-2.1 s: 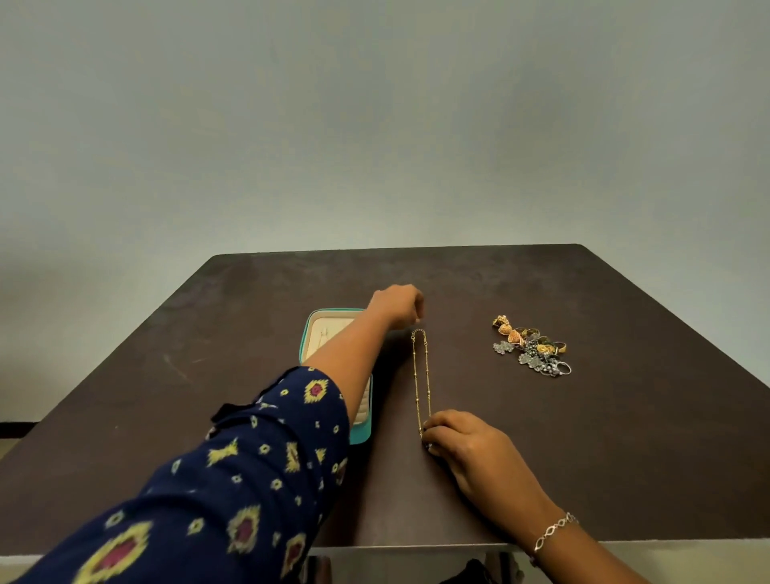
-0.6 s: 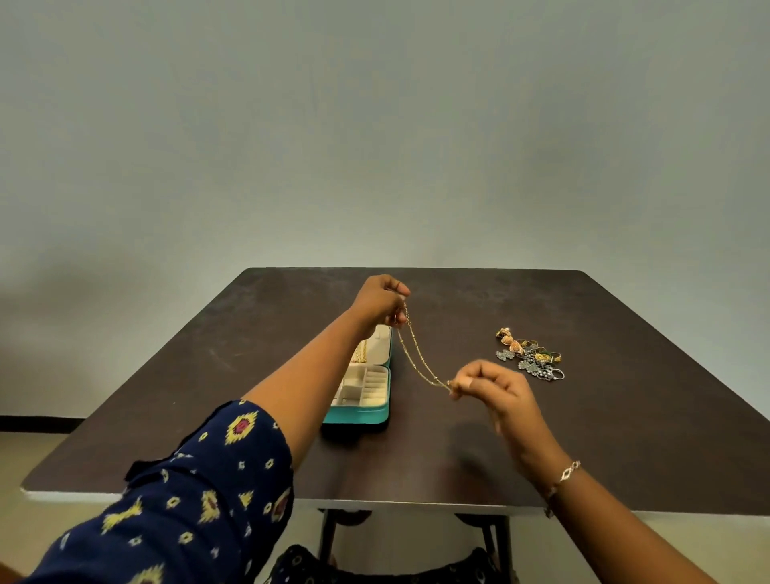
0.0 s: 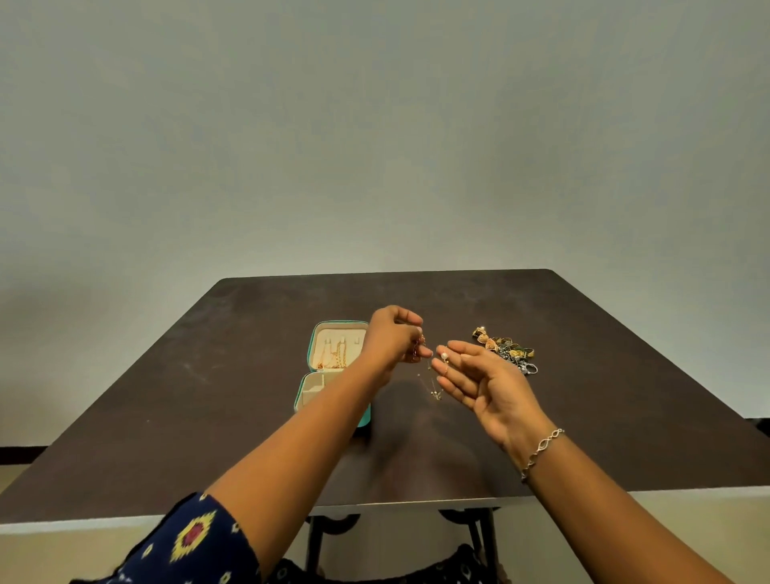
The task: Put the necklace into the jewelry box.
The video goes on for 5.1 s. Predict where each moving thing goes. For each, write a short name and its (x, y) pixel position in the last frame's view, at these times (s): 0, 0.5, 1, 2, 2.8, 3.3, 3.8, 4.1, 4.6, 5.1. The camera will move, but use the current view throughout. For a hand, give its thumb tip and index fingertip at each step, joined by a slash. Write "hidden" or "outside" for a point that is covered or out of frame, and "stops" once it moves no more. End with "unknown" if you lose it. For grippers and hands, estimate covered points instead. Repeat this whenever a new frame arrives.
gold chain necklace with pearl: (433, 379) (439, 379) (441, 384) (444, 351) (458, 367) (446, 348) (403, 334) (367, 322) (347, 334) (346, 341)
left hand: (414, 330)/(419, 322) (439, 342)/(438, 336) (445, 345)/(444, 329) (412, 326)/(416, 312) (411, 359)/(416, 351) (315, 343)/(320, 339) (310, 357)/(293, 346) (308, 352)/(302, 341) (313, 355)/(315, 333) (312, 356)/(311, 331)
right hand: (457, 359)/(444, 344) (450, 363)/(442, 336) (470, 373)/(461, 350) (468, 371)/(468, 348) (454, 328)/(463, 308) (447, 316)/(440, 308) (402, 303)/(394, 298) (372, 295)/(363, 290) (348, 311)/(342, 308) (349, 321)/(340, 321)

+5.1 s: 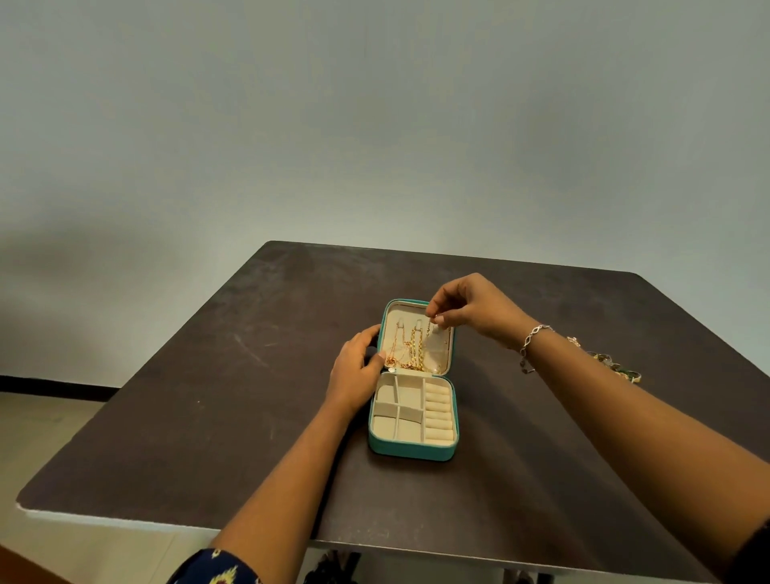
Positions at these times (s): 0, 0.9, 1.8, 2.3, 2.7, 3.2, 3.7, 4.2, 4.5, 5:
gold chain necklace with pearl: (431, 341) (435, 342) (438, 347) (434, 354) (437, 345) (436, 346) (440, 331) (448, 298) (467, 297) (501, 293)
left hand: (383, 350)/(382, 320) (385, 351)/(383, 319) (388, 357)/(386, 320) (388, 355)/(384, 320) (388, 355)/(383, 320) (387, 356)/(384, 322) (388, 352)/(383, 322) (388, 352)/(383, 325) (424, 295)/(424, 281) (469, 294)/(477, 295)
right hand: (436, 317)/(427, 316) (442, 354)/(434, 333) (454, 330)/(450, 318) (443, 370)/(440, 353) (449, 344)/(451, 323) (445, 351)/(456, 335) (448, 286)/(454, 286) (475, 240)/(469, 246) (486, 224)/(482, 230) (535, 209)/(536, 213)

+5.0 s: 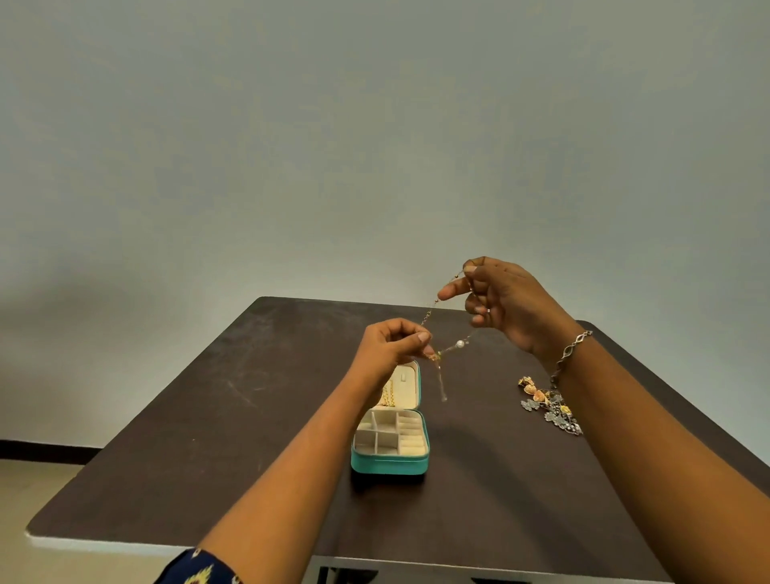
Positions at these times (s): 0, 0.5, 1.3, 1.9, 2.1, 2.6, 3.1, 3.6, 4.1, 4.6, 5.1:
gold chain necklace with pearl: (446, 334) (461, 359) (467, 390) (460, 406) (467, 408) (470, 402) (479, 403) (485, 390) (477, 381) (478, 400) (464, 401)
left hand: (425, 336)/(431, 337) (400, 321)/(403, 323) (453, 361)/(461, 360) (467, 360)/(470, 353) (467, 355)/(460, 337) (457, 386)/(468, 391) (446, 375)/(455, 381) (463, 393)/(469, 407) (454, 348)/(464, 352) (462, 363)/(474, 371) (455, 369)/(465, 377)
right hand: (466, 271)/(465, 274) (501, 327)/(503, 321) (499, 359)/(481, 346) (455, 385)/(441, 369) (459, 368)/(447, 354) (474, 358)/(464, 350) (478, 380)/(464, 376) (510, 361)/(498, 347) (499, 395)/(486, 393) (486, 389)/(482, 406) (469, 374)/(473, 393)

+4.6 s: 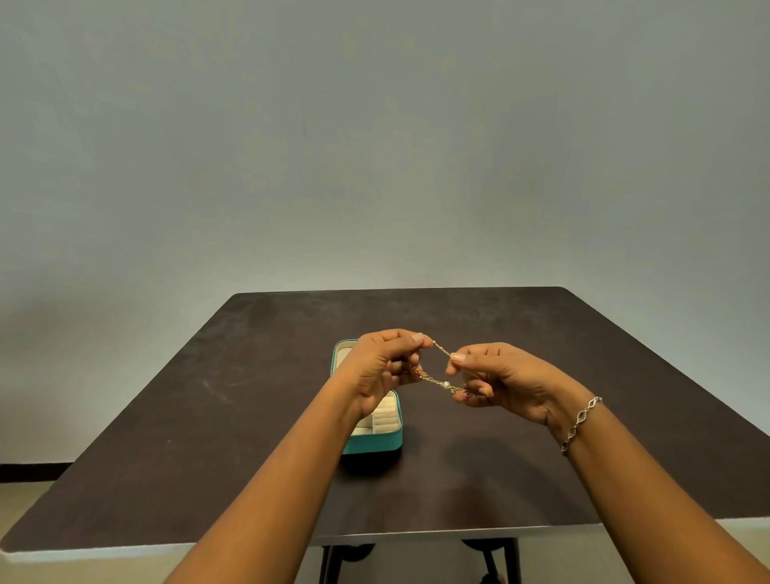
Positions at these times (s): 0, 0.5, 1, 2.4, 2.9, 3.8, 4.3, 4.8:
gold chain necklace with pearl: (439, 371) (424, 374) (429, 372) (370, 359) (375, 362) (375, 363) (376, 363) (443, 367)
left hand: (423, 337)/(435, 344) (417, 344)/(427, 350) (384, 349)/(391, 356) (341, 372)/(340, 355) (341, 373)/(341, 356) (340, 370)/(341, 349) stops
right hand: (447, 360)/(444, 377) (429, 347)/(433, 365) (418, 332)/(421, 346) (371, 328)/(368, 342) (378, 329)/(379, 328) (382, 338)/(382, 332) (383, 351)/(384, 341) (389, 342)/(386, 333)

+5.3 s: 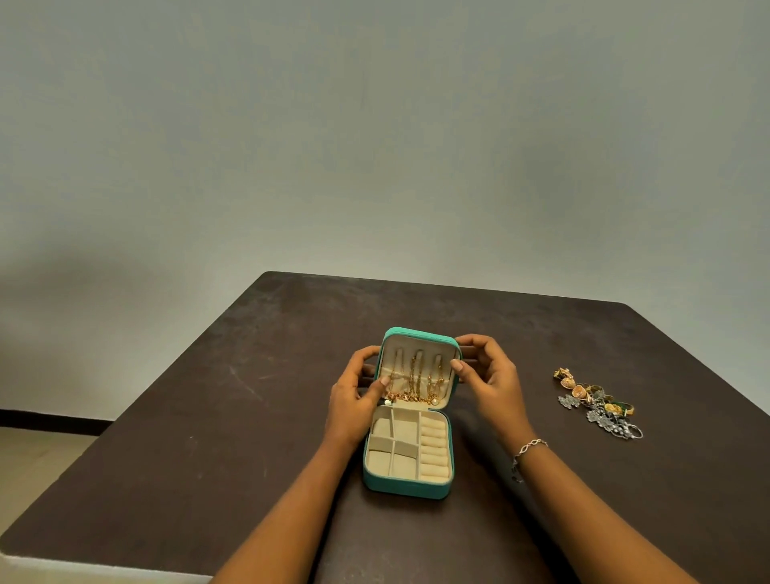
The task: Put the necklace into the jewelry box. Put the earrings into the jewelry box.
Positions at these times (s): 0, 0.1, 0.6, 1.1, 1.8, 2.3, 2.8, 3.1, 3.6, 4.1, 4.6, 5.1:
teal jewelry box: (413, 411) (411, 410) (415, 417) (478, 416) (495, 421) stops
gold ring: (627, 409) (627, 409) (627, 409) (627, 409) (627, 409) (627, 409) (643, 413) (580, 408) (477, 438) (478, 450) (486, 439) (517, 419)
left hand: (385, 376)/(386, 348) (383, 374)/(381, 353) (368, 394)/(381, 406) (512, 454)/(471, 391) (524, 496)/(462, 394) (541, 511)/(469, 392) (530, 502)/(475, 393) (521, 459)/(474, 395) (482, 441)/(475, 430) (467, 437)/(470, 438) (481, 438)/(473, 431) (499, 447)/(479, 418)
right hand: (452, 363)/(454, 344) (453, 364)/(453, 343) (461, 391)/(430, 417) (540, 399)/(492, 404) (561, 417)/(555, 400) (650, 417)/(628, 399) (646, 409)/(638, 407) (584, 404)/(581, 406) (483, 437)/(476, 433) (479, 455)/(477, 433) (490, 437)/(487, 429) (519, 418)/(513, 410)

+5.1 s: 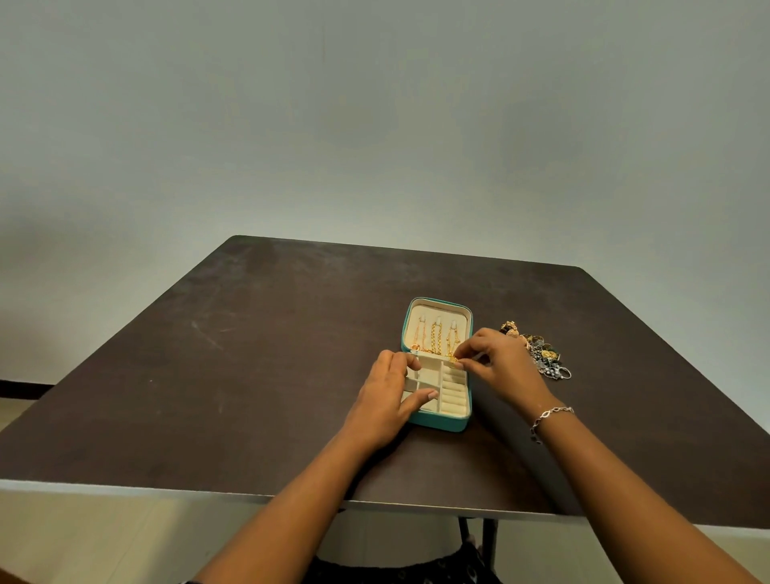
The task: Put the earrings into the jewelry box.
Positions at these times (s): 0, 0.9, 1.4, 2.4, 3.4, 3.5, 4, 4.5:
silver ring: (564, 373) (564, 373) (564, 373) (566, 373) (428, 378) (427, 379) (425, 380) (459, 370)
left hand: (436, 383)/(421, 360) (435, 385)/(421, 362) (434, 384)/(422, 365) (434, 387)/(421, 369) (427, 383)/(418, 373) (426, 382)/(419, 374) (421, 378)/(419, 376) (429, 383)/(421, 369)
right hand: (457, 360)/(454, 353) (471, 356)/(466, 346) (571, 348)/(566, 343) (564, 376)/(568, 371) (429, 378)/(431, 375) (430, 380)/(433, 376) (429, 381)/(429, 374) (462, 369)/(461, 365)

